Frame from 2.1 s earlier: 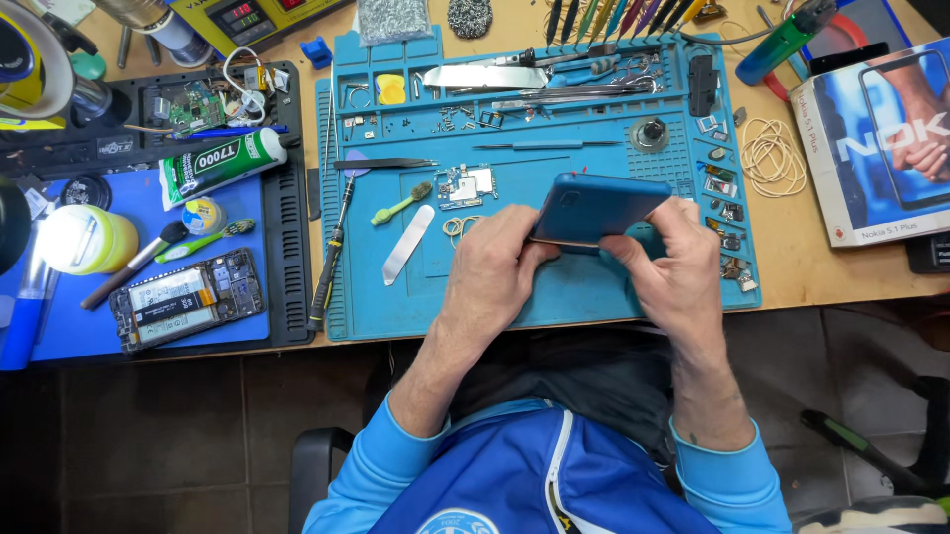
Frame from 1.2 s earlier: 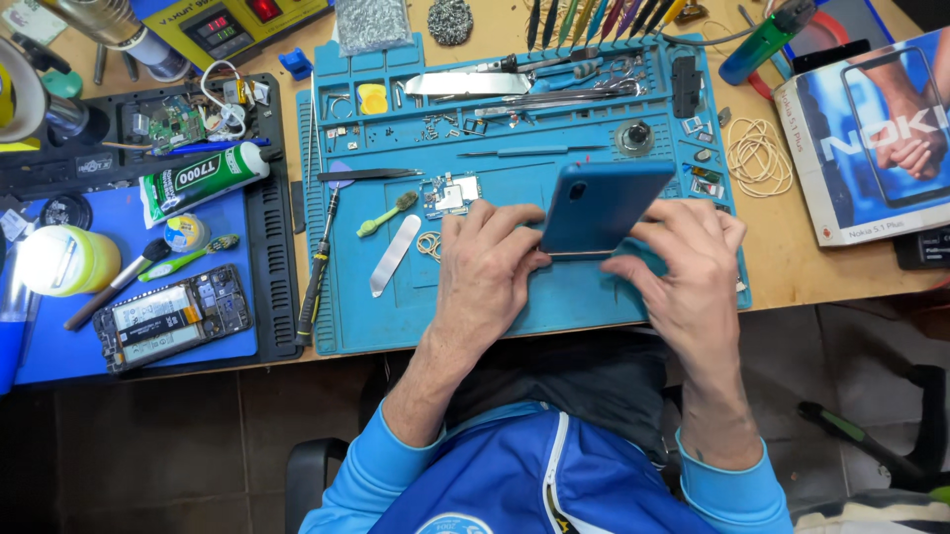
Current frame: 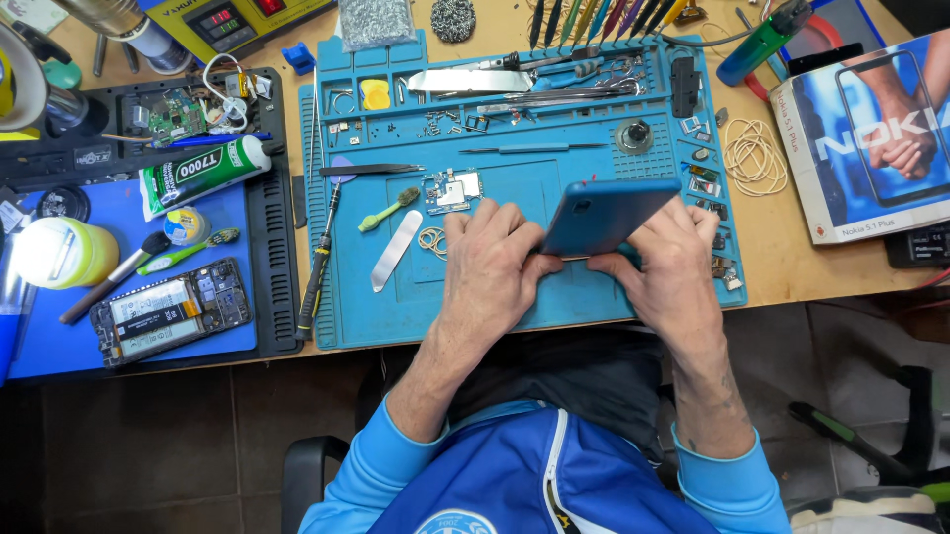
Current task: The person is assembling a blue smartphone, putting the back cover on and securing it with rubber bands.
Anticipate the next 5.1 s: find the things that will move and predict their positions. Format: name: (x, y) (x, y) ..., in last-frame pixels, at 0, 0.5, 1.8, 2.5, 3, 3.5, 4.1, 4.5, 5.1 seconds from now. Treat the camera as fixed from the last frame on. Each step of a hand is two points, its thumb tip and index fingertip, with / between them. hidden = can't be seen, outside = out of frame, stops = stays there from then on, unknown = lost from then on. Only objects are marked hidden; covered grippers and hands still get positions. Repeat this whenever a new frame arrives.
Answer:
blue smartphone: (606, 218) (603, 225) (647, 232) stops
small bunch of rubber bands: (432, 242) (432, 242) (432, 242) (483, 283) (467, 267) (478, 278) (464, 267) (490, 290) (478, 256)
left hand: (570, 269)/(536, 263) (565, 276)/(533, 265) (425, 245)/(424, 263) (436, 264)/(456, 253) (434, 274)/(413, 294) (459, 284)/(449, 290) (435, 276)/(421, 289) (450, 289)/(456, 291) (448, 239)/(434, 239)
right hand: (583, 269)/(611, 254) (590, 271)/(612, 259) (631, 271)/(658, 206) (629, 264)/(649, 226) (627, 267)/(651, 209) stops

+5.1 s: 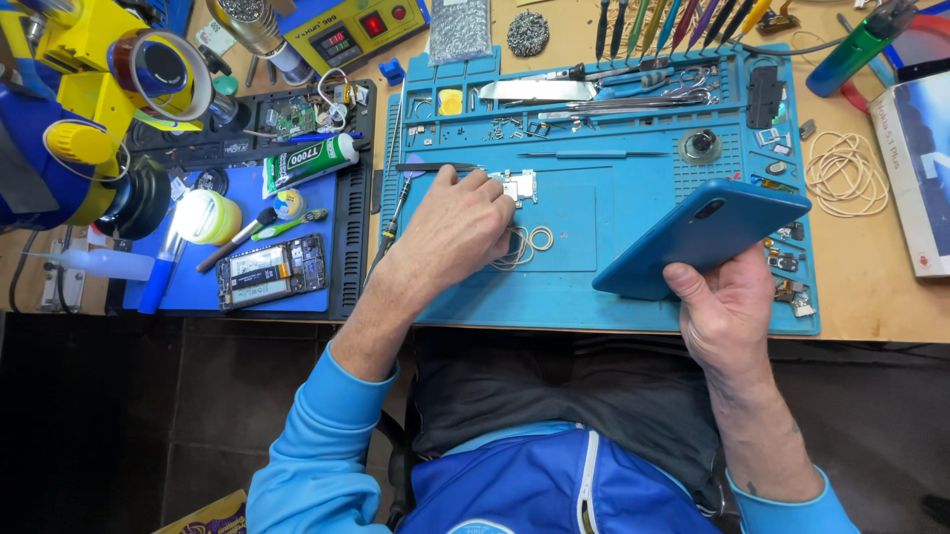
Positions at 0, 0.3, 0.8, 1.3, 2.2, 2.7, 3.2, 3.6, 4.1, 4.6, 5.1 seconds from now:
blue smartphone: (701, 239) (701, 238) (699, 239) (695, 239) (681, 250) (628, 278) (563, 284) (571, 265) (543, 247) (576, 256) (569, 266)
small bunch of rubber bands: (521, 246) (541, 249) (542, 251) (583, 194) hidden hidden hidden hidden hidden hidden hidden
left hand: (503, 233)/(489, 231) (523, 244)/(529, 242) (543, 243)/(545, 238) (576, 205)/(590, 197) (802, 55)/(804, 72) (618, 290)/(581, 169) (515, 256)/(507, 237) (510, 271)/(503, 259) (596, 285)/(586, 270) (514, 285)/(513, 277) (491, 233)/(481, 218)
right hand: (674, 275)/(711, 217) (673, 265)/(702, 236) (672, 264)/(695, 238) (677, 270)/(700, 235) (667, 278)/(689, 229) (640, 259)/(600, 214) (611, 257)/(536, 269) (629, 298)/(616, 288) (555, 277)/(553, 248) (616, 258)/(645, 206) (584, 314)/(593, 235)

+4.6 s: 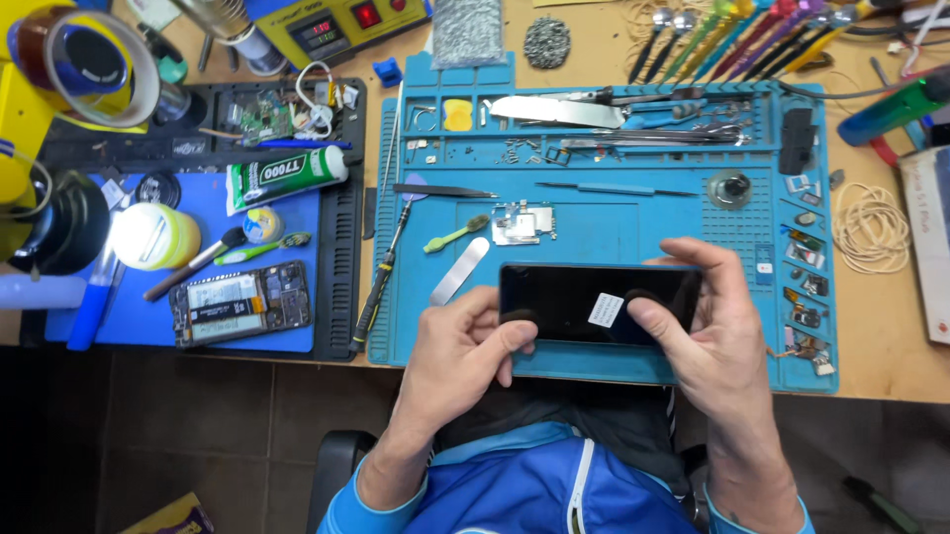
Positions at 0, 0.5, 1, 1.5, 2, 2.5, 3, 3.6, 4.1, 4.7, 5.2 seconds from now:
blue smartphone: (598, 304) (581, 304) (576, 303) (574, 302) (576, 303) (576, 302) (576, 303) (570, 304) (577, 317) (568, 320) (559, 310)
left hand: (531, 334)/(529, 323) (506, 274)/(494, 255) (508, 230)/(518, 237) (542, 223)/(536, 219) (573, 230)/(552, 212) (562, 218)/(549, 193) (498, 181)/(521, 165) (351, 259)/(351, 249) (170, 306)/(179, 298) (266, 331)/(250, 296) (427, 187)/(424, 168)
right hand: (641, 308)/(673, 252) (596, 357)/(610, 273) (589, 355)/(601, 263) (588, 354)/(605, 266) (590, 355)/(605, 266) (590, 354)/(605, 265) (591, 357)/(603, 268) (593, 351)/(609, 269) (605, 371)/(615, 280) (591, 374)/(602, 291) (567, 369)/(592, 289)

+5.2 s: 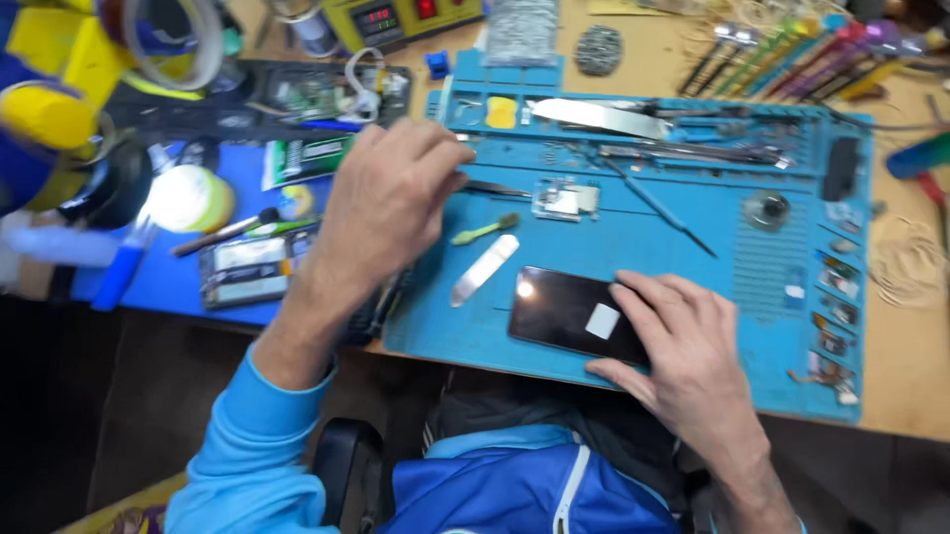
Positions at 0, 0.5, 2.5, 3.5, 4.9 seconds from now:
blue smartphone: (582, 316) (596, 302) (584, 310) (572, 304) (583, 303)
yellow pry pick: (502, 114) (501, 108) hidden hidden (520, 322)
left hand: (465, 183)/(465, 165) (495, 119)/(496, 107) (469, 141)/(502, 124) (515, 267)/(518, 252) (506, 320)/(507, 317)
right hand: (585, 376)/(618, 298) (600, 358)/(638, 291) (590, 353)/(618, 280) (568, 351)/(590, 271) (566, 338)/(605, 274)

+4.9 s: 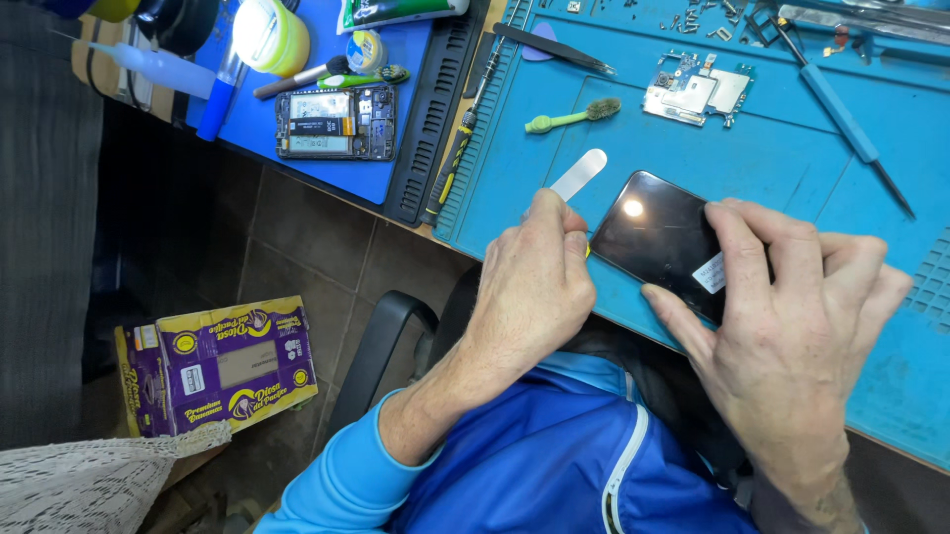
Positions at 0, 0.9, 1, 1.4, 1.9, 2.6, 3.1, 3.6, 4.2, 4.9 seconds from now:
blue smartphone: (675, 246) (700, 266) (697, 263) (677, 257) (681, 255) (673, 260) stops
yellow pry pick: (588, 251) (628, 306) (562, 263) (582, 217) (595, 190) (613, 158) (618, 170) stops
left hand: (571, 244)/(575, 241) (618, 306)/(609, 276) (565, 278)/(561, 249) (578, 222)/(581, 235) (597, 203)/(595, 203) (610, 170)/(613, 177) (612, 173)/(614, 177) (602, 179)/(617, 174) (649, 163)/(648, 159) (603, 164)/(614, 174)
right hand: (638, 284)/(721, 216) (684, 319)/(747, 241) (685, 321)/(748, 240) (656, 312)/(734, 220) (657, 309)/(734, 221) stops

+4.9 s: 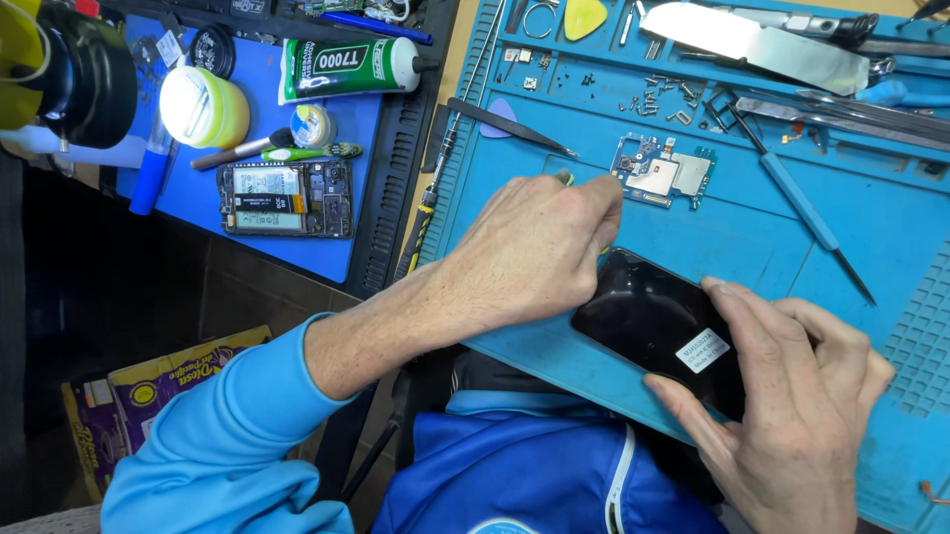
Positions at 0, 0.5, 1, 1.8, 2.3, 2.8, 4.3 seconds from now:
blue smartphone: (663, 329) (660, 327) (668, 327) (659, 331) (658, 329) (662, 330) (681, 339)
left hand: (587, 238)/(599, 245) (587, 238)/(596, 247) (568, 264)/(600, 245) (578, 246)/(595, 248) (563, 261)/(595, 248) (571, 258)/(596, 226) (639, 249)/(648, 258)
right hand: (650, 379)/(719, 297) (649, 376)/(713, 296) (647, 376)/(714, 294) (650, 377)/(714, 299) (650, 374)/(711, 297) (649, 378)/(711, 298) (653, 379)/(744, 305)

